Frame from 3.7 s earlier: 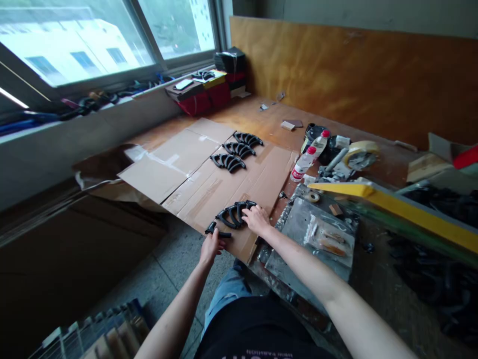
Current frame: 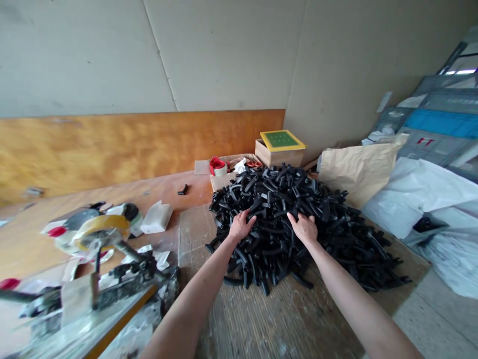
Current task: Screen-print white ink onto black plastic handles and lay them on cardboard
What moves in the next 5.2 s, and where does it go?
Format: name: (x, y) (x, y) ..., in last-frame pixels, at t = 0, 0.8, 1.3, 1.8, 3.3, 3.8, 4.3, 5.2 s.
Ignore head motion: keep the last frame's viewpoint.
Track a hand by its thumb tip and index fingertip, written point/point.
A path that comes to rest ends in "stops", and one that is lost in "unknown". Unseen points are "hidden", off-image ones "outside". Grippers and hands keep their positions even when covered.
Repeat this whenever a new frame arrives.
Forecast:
bunch of loose black plastic handles: (265, 234) (260, 255) (242, 264) (237, 220) (235, 272) (244, 307) (253, 314) (244, 329)
right hand: (289, 215)/(295, 218) (268, 239)/(272, 237) (244, 254)/(246, 256) (226, 191)/(229, 186) (224, 234)/(225, 227) (233, 263)/(230, 252) (318, 341)/(307, 309) (292, 303)/(285, 293)

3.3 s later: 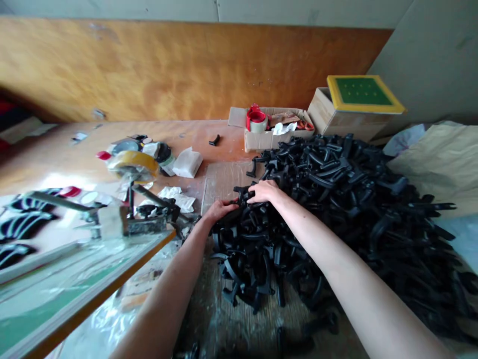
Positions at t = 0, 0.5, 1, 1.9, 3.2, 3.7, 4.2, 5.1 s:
screen-printing frame with green mesh: (67, 284) (67, 284) (67, 284) (67, 284) (67, 284) (7, 309) outside (34, 306)
bunch of loose black plastic handles: (250, 244) outside outside hidden hidden hidden hidden hidden
black plastic handle: hidden hidden hidden hidden (112, 299) (103, 304) (105, 304) (109, 305)
left hand: (239, 207)/(239, 204) (232, 255)/(231, 236) (230, 275)/(222, 249) (214, 301)/(206, 273) outside/(5, 358) outside outside outside
right hand: (247, 204)/(249, 195) (251, 239)/(249, 226) (322, 351)/(319, 318) (306, 309)/(299, 292) (139, 296)/(131, 293) (105, 315)/(110, 284) (134, 249)/(137, 234) outside/(79, 358)

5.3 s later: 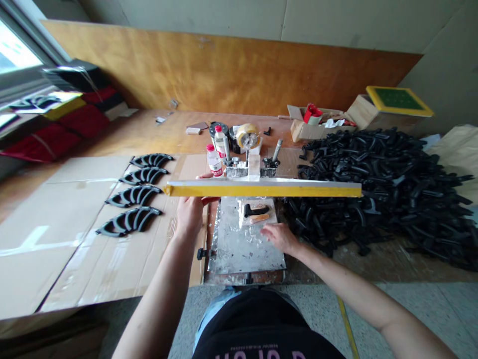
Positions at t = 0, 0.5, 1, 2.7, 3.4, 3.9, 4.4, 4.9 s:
screen-printing frame with green mesh: (261, 188) (254, 234) (252, 231) (239, 189) (239, 189) (256, 218) (252, 232) (253, 232)
small wooden squeegee: (254, 166) (254, 181) (254, 211) (253, 165) (253, 165) (253, 165) (253, 197) (255, 211)
black plastic handle: (256, 210) hidden hidden hidden (187, 233) (184, 233) stops
black plastic handle: hidden hidden hidden (306, 220) (263, 211) hidden hidden hidden
left hand: (204, 183)/(210, 177) (221, 229)/(215, 218) (222, 229)/(219, 223) unknown
right hand: (261, 233)/(261, 235) (258, 186)/(256, 172) (257, 212)/(254, 213) (298, 228)/(298, 217) (267, 217)/(263, 214) (279, 199)/(273, 196) (254, 199)/(251, 199) (255, 212)/(251, 211)

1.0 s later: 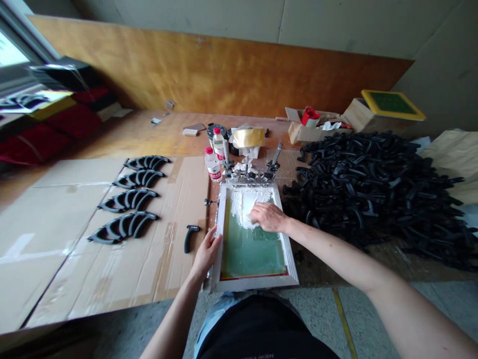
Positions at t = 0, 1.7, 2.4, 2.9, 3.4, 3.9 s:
screen-printing frame with green mesh: (252, 235) (239, 192) (239, 192) (256, 222) (252, 236) (253, 236)
small wooden squeegee: (255, 215) (255, 170) (255, 170) (255, 170) (255, 202) (257, 217)
black plastic handle: hidden (309, 225) (266, 217) hidden hidden hidden
right hand: (257, 216)/(254, 217) (298, 232)/(298, 220) (268, 221)/(264, 218) (280, 202)/(273, 199) (255, 203)/(252, 203) (256, 216)/(251, 215)

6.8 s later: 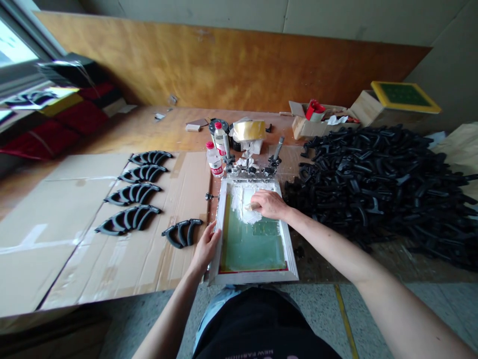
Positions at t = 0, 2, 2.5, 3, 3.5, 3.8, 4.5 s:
screen-printing frame with green mesh: (252, 229) (254, 182) (256, 183) (259, 194) (261, 191) (255, 230) (253, 230)
small wooden squeegee: (255, 205) (254, 163) (254, 163) (254, 163) (254, 163) (254, 163) (256, 209)
black plastic handle: hidden (270, 206) (251, 212) (250, 214) (256, 211) hidden hidden
right hand: (257, 210)/(255, 212) (272, 212)/(271, 203) (249, 222)/(245, 209) (247, 223)/(243, 214) (270, 223)/(264, 223) (285, 193)/(286, 178) (257, 212)/(256, 215)

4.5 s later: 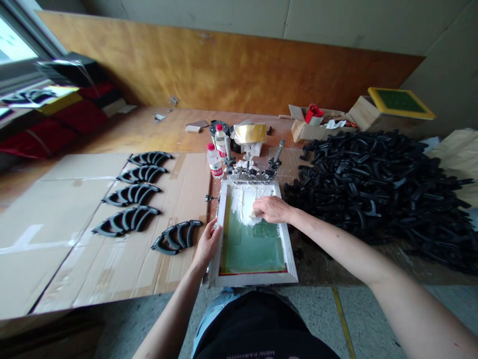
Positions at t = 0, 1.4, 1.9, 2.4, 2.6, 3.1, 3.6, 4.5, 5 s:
screen-printing frame with green mesh: (252, 231) (251, 187) (251, 187) (259, 184) (256, 190) (252, 232) (251, 231) (262, 191) (293, 175)
small wooden squeegee: (257, 210) (252, 165) (252, 165) (252, 165) (252, 165) (252, 165) (256, 214) (254, 163) (254, 163)
black plastic handle: hidden (195, 249) (153, 256) (149, 256) stops
black plastic handle: hidden hidden (315, 203) (255, 212) (253, 212) hidden hidden (256, 212) (223, 235)
left hand: (222, 226)/(218, 220) (194, 246)/(204, 250) (161, 251)/(161, 268) (197, 179)/(208, 188) (201, 178)/(216, 183) (221, 228)/(216, 218) (220, 228)/(218, 221) (198, 183)/(214, 180) (221, 237)/(232, 241)
right hand: (257, 214)/(256, 217) (267, 217)/(263, 218) (309, 198)/(308, 191) (260, 216)/(255, 213) (250, 221)/(247, 211) (268, 186)/(271, 169) (260, 215)/(256, 218) (285, 183)/(283, 181) (234, 238)/(234, 237)

